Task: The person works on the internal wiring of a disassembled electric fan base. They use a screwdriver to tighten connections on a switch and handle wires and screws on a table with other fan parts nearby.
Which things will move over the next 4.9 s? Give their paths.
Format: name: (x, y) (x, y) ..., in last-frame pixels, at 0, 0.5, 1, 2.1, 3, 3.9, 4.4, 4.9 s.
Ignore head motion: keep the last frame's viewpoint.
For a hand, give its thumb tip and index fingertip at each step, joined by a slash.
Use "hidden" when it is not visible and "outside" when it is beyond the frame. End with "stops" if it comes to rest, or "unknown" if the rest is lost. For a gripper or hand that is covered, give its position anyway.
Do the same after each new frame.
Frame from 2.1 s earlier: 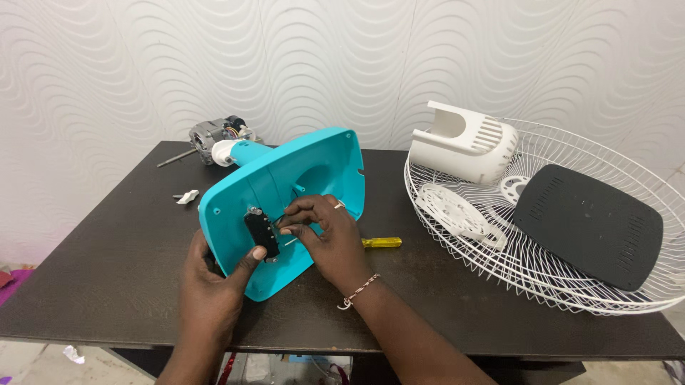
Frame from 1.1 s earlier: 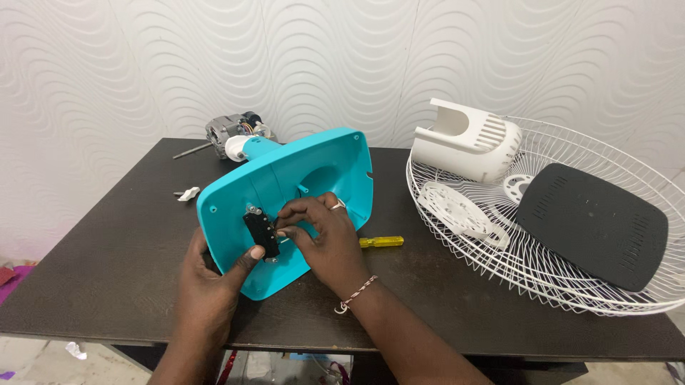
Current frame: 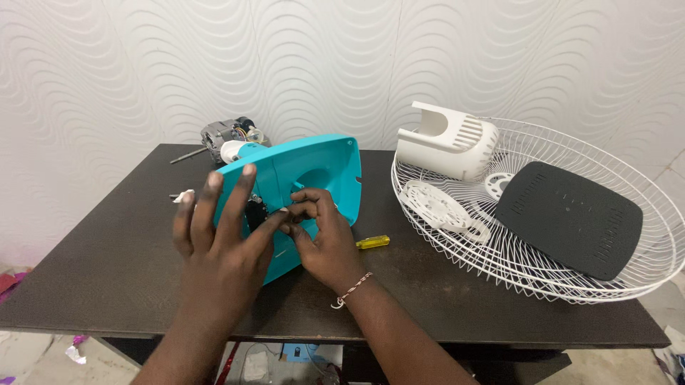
teal fan base with attached motor: (285, 203) (285, 205) (285, 205) (267, 209) stops
left hand: (279, 235)/(277, 222) (274, 238)/(276, 230) (276, 237)/(259, 234) (256, 247)/(233, 215) (251, 247)/(229, 218) stops
right hand: (288, 227)/(296, 196) (285, 225)/(302, 196) (281, 237)/(289, 209) (268, 232)/(269, 223) (258, 226)/(254, 224) stops

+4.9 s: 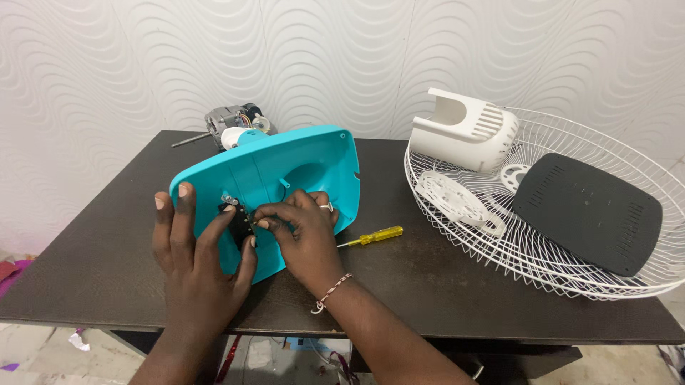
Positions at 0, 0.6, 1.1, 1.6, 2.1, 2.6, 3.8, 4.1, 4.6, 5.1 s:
left hand: (252, 244)/(227, 214) (253, 241)/(234, 216) (258, 247)/(244, 241) (251, 243)/(230, 251) (255, 250)/(234, 249) (238, 241)/(236, 248) (250, 248)/(234, 244) (249, 251)/(231, 253) (250, 250)/(233, 256) (257, 255)/(239, 250)
right hand: (258, 224)/(257, 220) (258, 229)/(258, 220) (258, 239)/(258, 233) (255, 246)/(256, 237) (258, 245)/(260, 237) (258, 240)/(262, 233) (264, 248)/(264, 239) stops

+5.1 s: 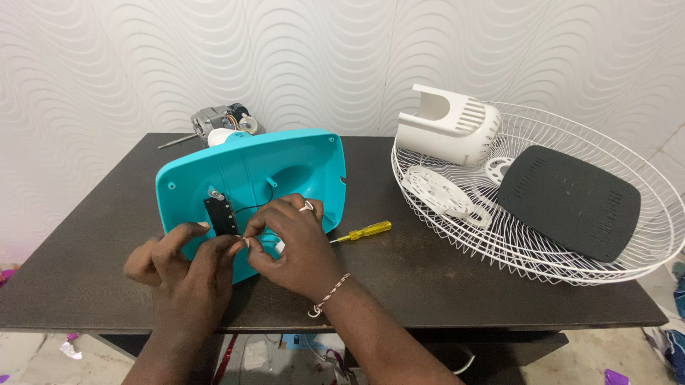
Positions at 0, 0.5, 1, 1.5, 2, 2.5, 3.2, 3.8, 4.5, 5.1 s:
left hand: (244, 256)/(225, 251) (228, 253)/(229, 251) (228, 244)/(210, 220) (229, 242)/(208, 221) (223, 244)/(203, 223) (224, 242)/(205, 222) (220, 244)/(202, 221) (219, 243)/(203, 220) (222, 239)/(210, 221) (240, 243)/(232, 228)
right hand: (251, 248)/(251, 239) (255, 247)/(254, 236) (251, 230)/(250, 221) (242, 229)/(239, 218) (235, 230)/(234, 218) (236, 227)/(233, 220) (233, 228)/(232, 217) (234, 226)/(228, 216) (246, 228)/(245, 219) (248, 232)/(247, 225)

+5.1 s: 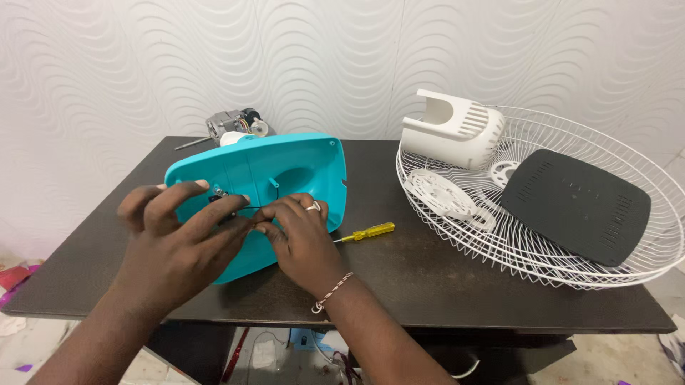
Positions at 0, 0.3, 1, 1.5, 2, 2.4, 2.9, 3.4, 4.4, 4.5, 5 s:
white cylindrical capacitor with wires: hidden hidden (274, 278) (283, 275) (284, 249) (285, 248) (284, 248) hidden hidden hidden hidden
left hand: (250, 238)/(243, 224) (241, 244)/(223, 242) (230, 235)/(218, 235) (246, 238)/(230, 236) (236, 246)/(232, 241) (236, 246)/(224, 230) (245, 243)/(229, 240) (224, 243)/(217, 227) (230, 253)/(223, 238) stops
right hand: (258, 227)/(257, 221) (250, 239)/(254, 232) (243, 243)/(250, 231) (253, 237)/(261, 229) (255, 239)/(261, 233) (255, 240)/(261, 232) (255, 240)/(260, 232) (255, 234)/(261, 230) (250, 230)/(262, 231) stops

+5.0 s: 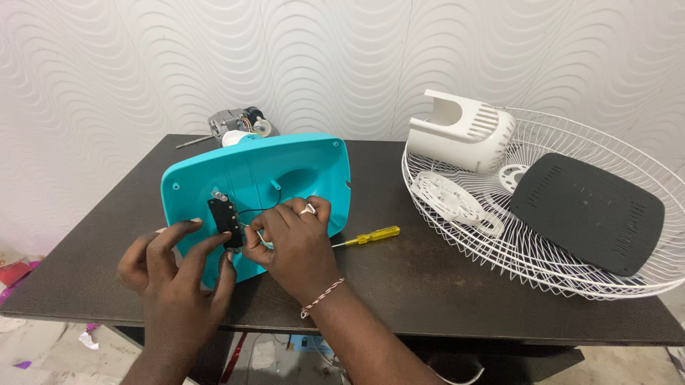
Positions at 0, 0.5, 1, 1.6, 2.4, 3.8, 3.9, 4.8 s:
left hand: (225, 262)/(219, 247) (227, 262)/(220, 247) (230, 261)/(222, 243) (232, 266)/(225, 244) (239, 273)/(232, 243) (242, 276)/(234, 244) (243, 277)/(233, 245) (238, 271)/(221, 240)
right hand: (247, 233)/(260, 232) (242, 235)/(256, 232) (240, 234)/(256, 232) (242, 230)/(256, 228) (242, 228)/(256, 230) (243, 235)/(247, 230) (246, 236)/(249, 230) (287, 234)/(284, 222)

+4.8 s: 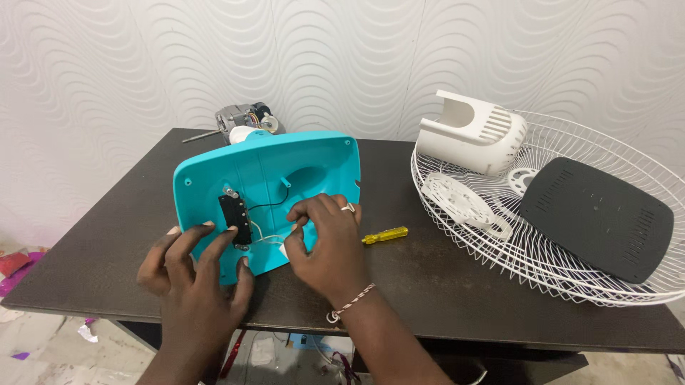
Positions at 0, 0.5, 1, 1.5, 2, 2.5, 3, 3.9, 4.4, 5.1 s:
white cylindrical capacitor with wires: hidden (293, 259) (300, 257) (303, 240) (308, 221) (307, 208) (304, 200) (300, 200) (302, 201) (304, 206)
left hand: (246, 269)/(230, 237) (242, 270)/(231, 245) (238, 269)/(230, 245) (243, 273)/(232, 249) (259, 284)/(258, 260) (289, 245)/(279, 231) (290, 229)/(296, 232) (290, 233)/(297, 233) (281, 232)/(290, 230) (278, 237)/(283, 229)
right hand: (297, 233)/(294, 221) (279, 265)/(289, 237) (291, 267)/(301, 243) (288, 251)/(297, 221) (291, 233)/(307, 214) (295, 227)/(304, 206) (300, 218)/(305, 203) (301, 220)/(299, 206) (301, 233)/(295, 212) (303, 231)/(299, 182)

